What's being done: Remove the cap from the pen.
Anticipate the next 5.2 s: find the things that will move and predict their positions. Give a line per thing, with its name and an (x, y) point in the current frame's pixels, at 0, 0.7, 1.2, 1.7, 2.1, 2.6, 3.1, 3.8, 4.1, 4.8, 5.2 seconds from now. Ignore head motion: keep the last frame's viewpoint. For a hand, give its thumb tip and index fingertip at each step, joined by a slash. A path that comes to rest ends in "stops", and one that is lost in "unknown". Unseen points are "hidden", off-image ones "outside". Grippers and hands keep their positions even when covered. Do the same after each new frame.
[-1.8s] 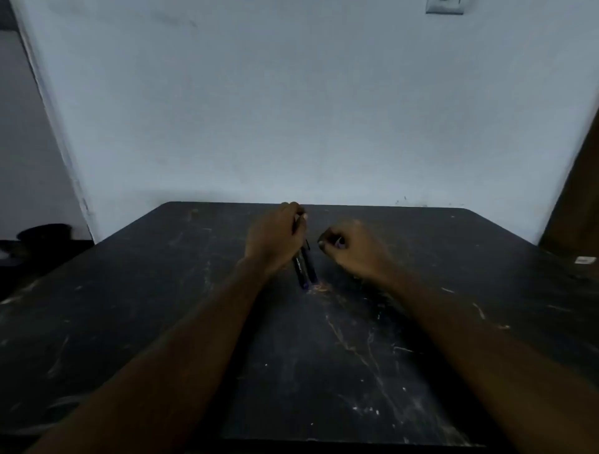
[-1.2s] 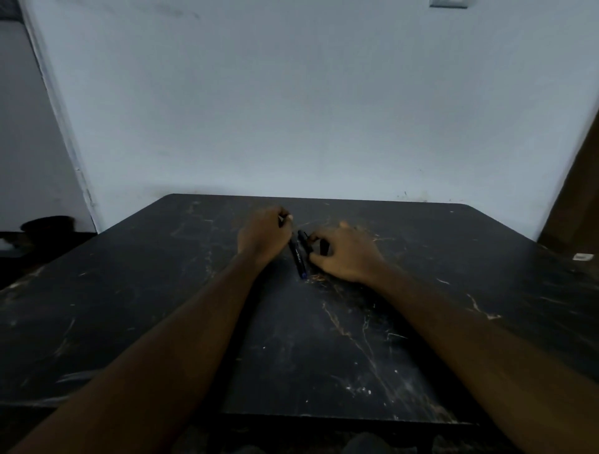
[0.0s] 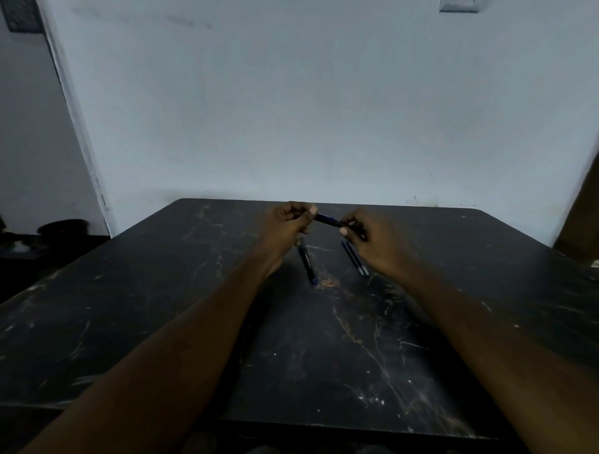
black pen barrel: (342, 225) (340, 229) (353, 235) (355, 231) (352, 225) stops
black pen cap: (320, 218) (320, 217) (293, 220) hidden hidden hidden (260, 248) stops
black pen grip section with blue tip: hidden hidden (337, 227) (340, 222) (335, 215) (328, 217) (326, 214) stops
left hand: (315, 207)/(314, 211) (316, 207)/(319, 208) (289, 203)/(289, 211) (271, 234)/(268, 243) (323, 206)/(326, 214) (324, 201)/(334, 203) (324, 197)/(330, 207) (325, 203)/(333, 198) (324, 200)/(321, 215) (323, 201)/(328, 201) (323, 199)/(325, 207)
right hand: (342, 228)/(341, 225) (332, 223)/(335, 242) (341, 233)/(342, 236) (344, 233)/(344, 227) (345, 221)/(336, 217) (335, 223)/(329, 236) stops

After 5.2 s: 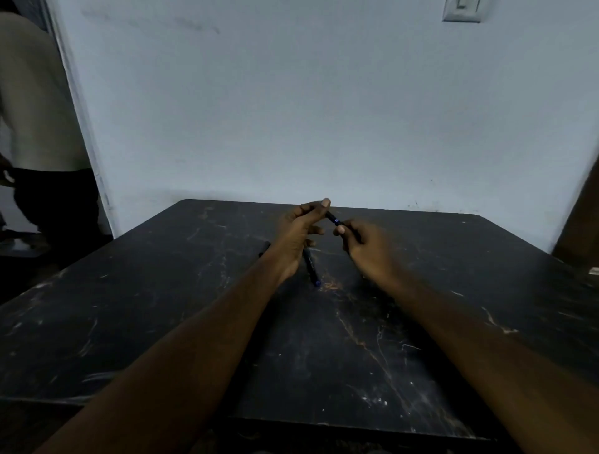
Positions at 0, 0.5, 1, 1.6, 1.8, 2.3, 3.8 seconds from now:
black pen grip section with blue tip: (328, 214) (319, 211) (294, 200) (289, 225) (287, 232) (283, 250) hidden
left hand: (328, 203)/(329, 210) (323, 201)/(324, 212) (293, 188)/(296, 202) (291, 240)/(277, 233) (284, 243)/(274, 227) (296, 211)/(291, 219) (279, 238)/(280, 236)
right hand: (340, 225)/(335, 236) (337, 227)/(335, 236) (339, 227)/(334, 223) (340, 227)/(335, 222) (340, 228)/(335, 223) (343, 225)/(338, 222) (343, 226)/(343, 236)

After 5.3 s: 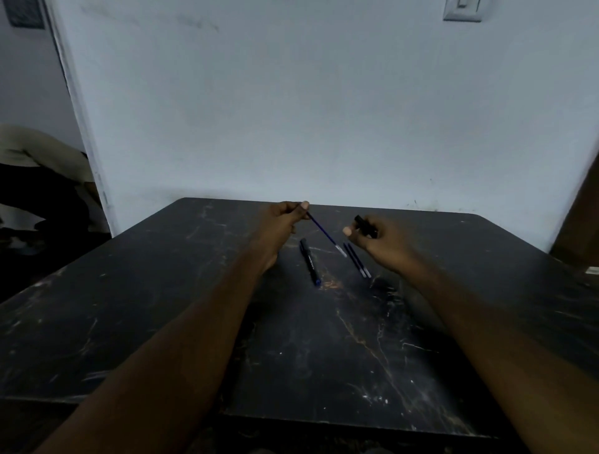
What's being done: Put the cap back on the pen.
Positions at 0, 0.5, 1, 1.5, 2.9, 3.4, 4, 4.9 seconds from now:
black pen barrel: (366, 227) (360, 226) (398, 241) (398, 239) (361, 246) (360, 226) (371, 223) (357, 232)
blue ink refill: (324, 231) (336, 223) (384, 245) (386, 251) hidden hidden hidden hidden
blue ink refill: (359, 260) (359, 260) (359, 260) (359, 260) (351, 256) (338, 231) (313, 208) (332, 219)
left hand: (305, 201)/(308, 212) (315, 205)/(319, 209) (323, 218)/(322, 218) (322, 220)/(321, 219) (322, 219)/(322, 219) (321, 201)/(325, 213) (294, 195)/(302, 204) (322, 205)/(325, 216)
right hand: (345, 228)/(350, 234) (343, 230)/(352, 243) (385, 254)/(395, 254) (382, 247)/(393, 253) (350, 255)/(366, 261) (338, 231)/(354, 248) (355, 213)/(358, 236) (343, 232)/(349, 230)

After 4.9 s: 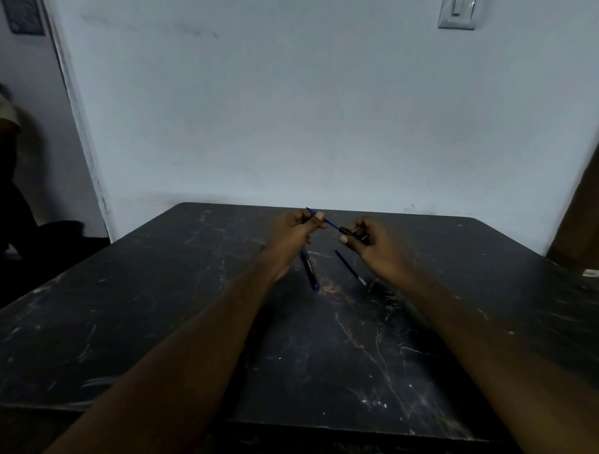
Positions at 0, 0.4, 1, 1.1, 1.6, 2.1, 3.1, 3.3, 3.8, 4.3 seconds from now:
black pen grip section with blue tip: hidden hidden (275, 254) (275, 254) hidden hidden (298, 210) (300, 210) stops
left hand: (321, 210)/(324, 221) (325, 208)/(333, 225) (300, 202)/(306, 211) (283, 205)/(284, 210) (288, 246)/(275, 247) (289, 246)/(280, 247) (290, 199)/(298, 202) (294, 200)/(302, 205) stops

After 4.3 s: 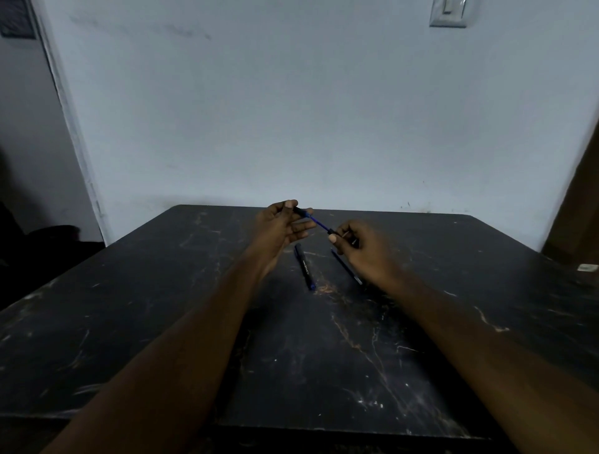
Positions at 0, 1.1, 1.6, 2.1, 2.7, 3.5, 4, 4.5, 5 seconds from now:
black pen grip section with blue tip: (299, 211) (323, 224) (324, 223) (324, 219) (323, 219) (324, 222) stops
left hand: (292, 200)/(300, 205) (317, 217)/(323, 218) (320, 213)/(321, 221) (320, 209)/(320, 215) (318, 207)/(319, 217) (320, 211)/(322, 219) (317, 212)/(321, 219) (317, 210)/(322, 217) (319, 215)/(321, 225)

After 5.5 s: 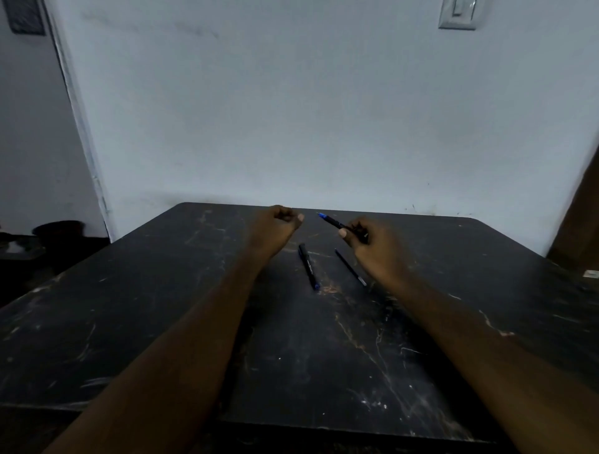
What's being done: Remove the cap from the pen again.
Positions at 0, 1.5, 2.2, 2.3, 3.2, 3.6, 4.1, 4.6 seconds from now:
black pen cap: hidden (281, 217) (298, 210) (299, 211) (318, 221) (319, 224) (322, 228) (324, 228)
left hand: (303, 214)/(298, 216) (280, 204)/(284, 211) (297, 199)/(306, 210) (299, 200)/(306, 211) (317, 216)/(316, 210) (309, 215)/(315, 216) stops
right hand: (342, 229)/(345, 237) (343, 230)/(346, 235) (336, 233)/(338, 235) (335, 233)/(337, 235) (335, 232)/(337, 234) (334, 235)/(338, 236) (336, 235)/(341, 248) (339, 232)/(343, 243)

